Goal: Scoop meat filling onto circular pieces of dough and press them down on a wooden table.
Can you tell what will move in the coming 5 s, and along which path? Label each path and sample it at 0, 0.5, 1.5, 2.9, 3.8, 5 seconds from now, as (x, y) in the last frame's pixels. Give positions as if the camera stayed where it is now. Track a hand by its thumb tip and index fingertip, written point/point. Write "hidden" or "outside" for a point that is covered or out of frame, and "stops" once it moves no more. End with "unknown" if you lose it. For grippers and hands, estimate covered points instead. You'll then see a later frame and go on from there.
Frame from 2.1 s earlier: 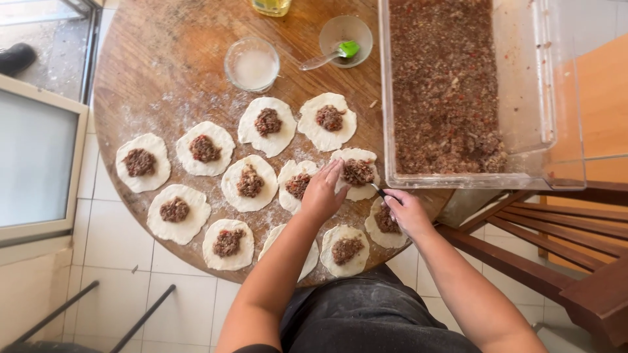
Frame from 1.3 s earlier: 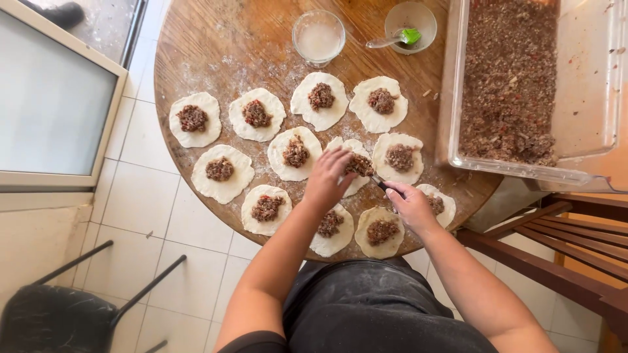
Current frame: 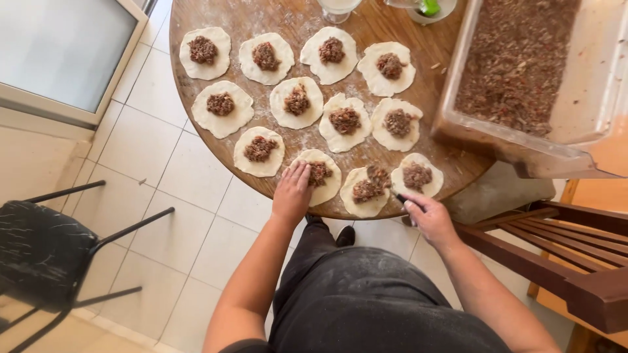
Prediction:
metal spoon with black handle: (394, 193) (393, 209) (371, 196) (345, 184) (505, 111) hidden
left hand: (313, 186)/(309, 164) (388, 202)/(386, 190) (327, 184)/(320, 169) (309, 184)/(299, 166) (491, 125)/(491, 100) (507, 106)/(500, 85)
right hand: (408, 205)/(403, 193) (403, 219)/(398, 210) (384, 208)/(378, 197) (354, 193)/(351, 186) (527, 121)/(520, 117) (542, 137)/(529, 131)

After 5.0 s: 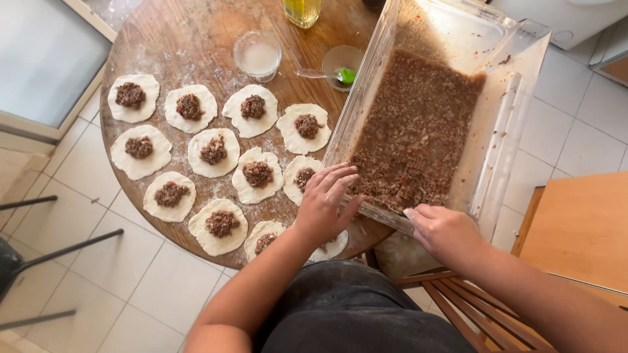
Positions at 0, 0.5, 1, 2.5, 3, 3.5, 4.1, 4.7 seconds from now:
metal spoon with black handle: hidden hidden (406, 208) (172, 183) (161, 172) (161, 172) (154, 173) (215, 188)
left hand: (364, 197)/(359, 176) (381, 231)/(379, 200) (381, 224)/(368, 172) (154, 179)/(136, 160) (160, 163)/(156, 157) (152, 161)/(148, 153) (142, 166)/(129, 143) (218, 169)/(224, 161)
right hand: (417, 223)/(409, 214) (419, 239)/(410, 216) (429, 216)/(414, 208) (179, 196)/(180, 184) (162, 185)/(167, 177) (162, 184)/(167, 177) (157, 186)/(164, 178) (215, 202)/(221, 193)

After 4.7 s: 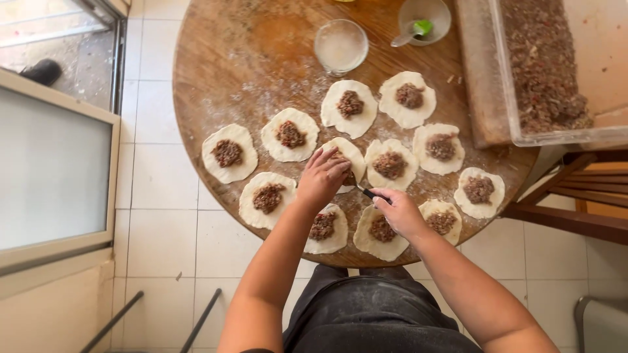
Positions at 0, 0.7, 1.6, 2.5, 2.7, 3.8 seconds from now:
metal spoon with black handle: (365, 191) (372, 180) (317, 149) (558, 107) hidden hidden
left hand: (346, 175)/(351, 164) (342, 170)/(343, 150) (321, 161)/(306, 135) (314, 167)/(293, 141) (329, 183)/(305, 155) (219, 163)/(220, 138)
right hand: (376, 204)/(371, 193) (384, 195)/(380, 185) (325, 160)/(323, 153) (569, 122)/(569, 112) (532, 124)/(536, 120) (220, 193)/(236, 154)

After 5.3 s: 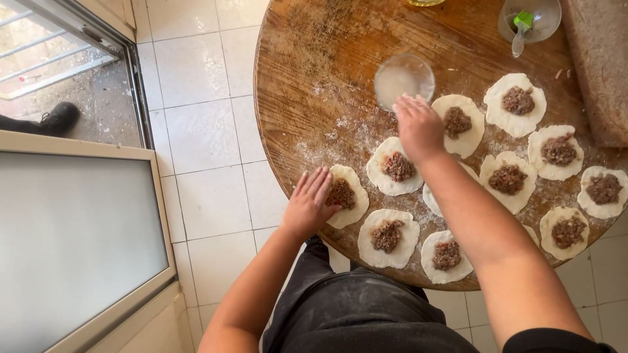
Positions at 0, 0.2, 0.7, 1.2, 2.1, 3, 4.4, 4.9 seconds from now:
glass cup of cloudy water: (404, 83) (393, 84) (376, 86) stops
left hand: (341, 206)/(331, 174) (345, 210)/(339, 177) (367, 255)/(371, 221) (372, 254)/(375, 219) (374, 189)/(374, 163) (416, 206)/(426, 171) (419, 142)/(426, 102) (433, 156)/(429, 115)
right hand: (400, 110)/(396, 103) (388, 111)/(384, 104) (374, 241)/(396, 212) (353, 263)/(382, 229) (370, 201)/(384, 172) (427, 199)/(443, 171) (427, 150)/(432, 118) (471, 152)/(483, 112)

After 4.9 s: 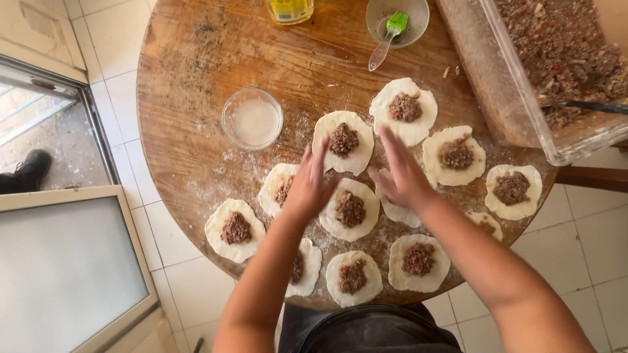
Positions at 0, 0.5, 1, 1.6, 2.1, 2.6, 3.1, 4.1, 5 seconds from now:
left hand: (340, 176)/(322, 138) (343, 296)/(337, 270) (335, 290)/(334, 263) (392, 303)/(384, 269) (420, 282)/(408, 256) (396, 288)/(372, 273) (369, 292)/(344, 262) (426, 220)/(416, 189) (404, 124)/(404, 84)
right hand: (369, 171)/(379, 126) (356, 306)/(361, 268) (341, 318)/(347, 275) (405, 291)/(421, 254) (417, 298)/(413, 255) (401, 233)/(396, 229) (366, 269)/(363, 255) (424, 242)/(417, 199) (412, 142)/(413, 110)

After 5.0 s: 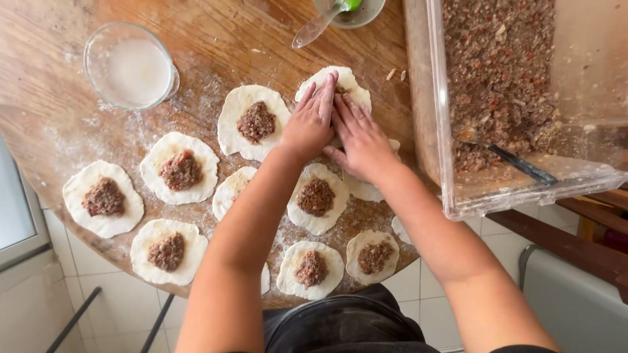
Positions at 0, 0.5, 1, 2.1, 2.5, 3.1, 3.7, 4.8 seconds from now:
left hand: (326, 122)/(328, 77) (333, 127)/(330, 74) (362, 194)/(365, 156) (357, 197)/(365, 159) (395, 249)/(394, 210) (421, 252)/(422, 208) (379, 293)/(365, 253) (370, 295)/(359, 272)
right hand: (323, 149)/(335, 110) (343, 125)/(348, 86) (369, 199)/(376, 160) (355, 216)/(371, 169) (431, 239)/(448, 211) (427, 251)/(429, 216) (412, 288)/(418, 245) (366, 336)/(368, 294)

